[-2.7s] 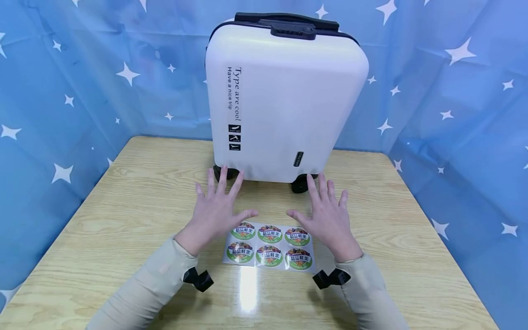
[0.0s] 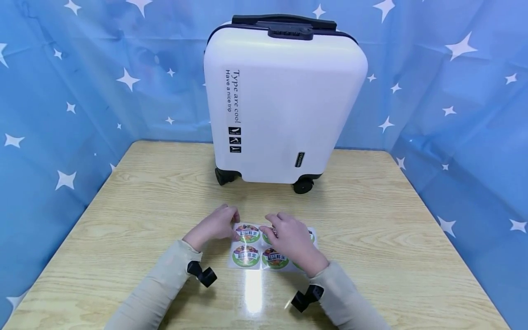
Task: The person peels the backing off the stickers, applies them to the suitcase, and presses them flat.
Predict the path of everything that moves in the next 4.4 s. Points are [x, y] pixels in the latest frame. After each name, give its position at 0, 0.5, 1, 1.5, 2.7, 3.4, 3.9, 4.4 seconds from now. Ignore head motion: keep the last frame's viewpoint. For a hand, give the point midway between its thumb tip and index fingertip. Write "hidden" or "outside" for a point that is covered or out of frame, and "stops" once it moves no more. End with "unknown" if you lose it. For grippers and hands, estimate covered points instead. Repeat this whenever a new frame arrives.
white sticker backing sheet: [274, 247] [281, 241] [283, 235] [283, 237] [280, 234] [276, 232] [280, 230] [283, 227]
oval fruit sticker: [248, 233] [255, 225] [258, 217] [259, 214] stops
oval fruit sticker: [273, 236] hidden hidden hidden hidden hidden [272, 214] [276, 213]
left hand: [245, 232] [252, 226] [258, 214] [262, 211] stops

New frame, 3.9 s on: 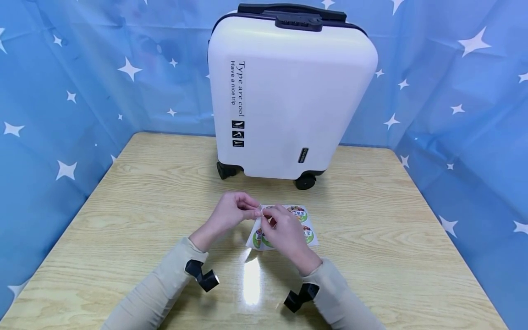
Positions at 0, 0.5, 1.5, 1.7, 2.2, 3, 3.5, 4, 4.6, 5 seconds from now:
oval fruit sticker: [262, 212] [264, 210] [271, 207] [275, 207] [281, 205] [284, 198] [279, 196] [274, 190] stops
oval fruit sticker: [275, 211] [278, 210] [286, 206] [287, 205] [282, 209] [276, 217] stops
left hand: [266, 211] [266, 210] [260, 205] [259, 205] [254, 205] [245, 207] [252, 198] [272, 190] [280, 191] [278, 191]
right hand: [268, 216] [272, 218] [285, 210] [290, 209] [297, 207] [303, 202] [298, 200] [293, 194] [286, 197] [282, 197]

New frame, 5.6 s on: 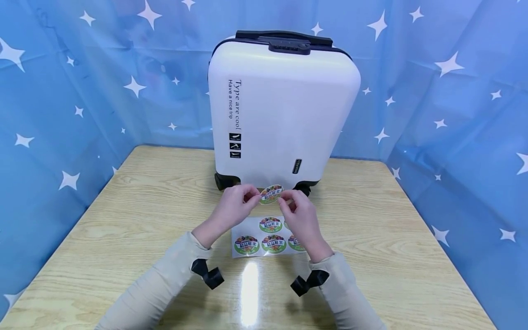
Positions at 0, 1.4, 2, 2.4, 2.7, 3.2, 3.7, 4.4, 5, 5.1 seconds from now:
oval fruit sticker: [271, 193] [266, 189] [263, 175] [262, 163] [261, 155] [262, 138] [262, 125] [264, 108] [262, 96] [262, 96]
left hand: [267, 199] [261, 191] [256, 176] [254, 163] [254, 154] [255, 135] [254, 122] [257, 106] [254, 94] [254, 94]
right hand: [285, 198] [285, 193] [283, 180] [282, 166] [283, 160] [284, 142] [283, 128] [286, 108] [284, 95] [284, 94]

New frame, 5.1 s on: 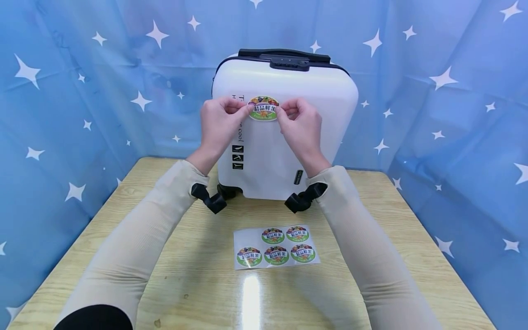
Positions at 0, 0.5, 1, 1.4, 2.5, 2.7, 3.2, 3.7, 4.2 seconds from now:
left hand: [256, 106] [257, 105] [257, 104] [255, 105] [245, 133] [247, 148] [247, 167] [245, 175] unknown
right hand: [285, 106] [283, 107] [283, 106] [283, 107] [285, 107] [276, 105] [256, 100] [258, 114] [273, 99]

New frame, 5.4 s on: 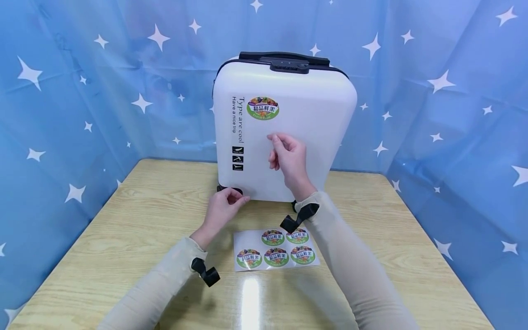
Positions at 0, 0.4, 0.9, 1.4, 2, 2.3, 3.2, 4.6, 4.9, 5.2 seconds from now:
left hand: [251, 199] [256, 206] [262, 215] [265, 224] [267, 232] [266, 236] [264, 241] [267, 234] [267, 233] [269, 231]
right hand: [276, 136] [272, 154] [274, 172] [277, 189] [276, 220] [275, 231] [281, 238] [278, 236] stops

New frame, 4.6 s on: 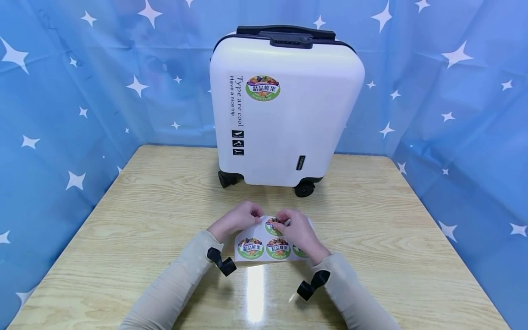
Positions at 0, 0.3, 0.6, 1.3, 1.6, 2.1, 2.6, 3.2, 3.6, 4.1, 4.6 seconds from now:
white sticker backing sheet: [277, 238] [278, 238] [279, 236] [283, 232] [283, 232] [284, 230] [280, 230] [275, 230] [270, 230] [267, 234] [268, 237]
oval fruit sticker: [276, 226] [277, 226] [278, 222] [279, 219] [278, 219] [281, 218] [284, 217] [285, 216] [286, 215] [290, 210] [289, 208]
left hand: [269, 221] [269, 220] [272, 218] [275, 216] [275, 216] [275, 214] [271, 214] [263, 215] [260, 215] [258, 216] [262, 210]
right hand: [280, 223] [278, 226] [276, 224] [278, 222] [279, 222] [287, 220] [294, 217] [299, 215] [302, 214] [305, 212] [304, 210]

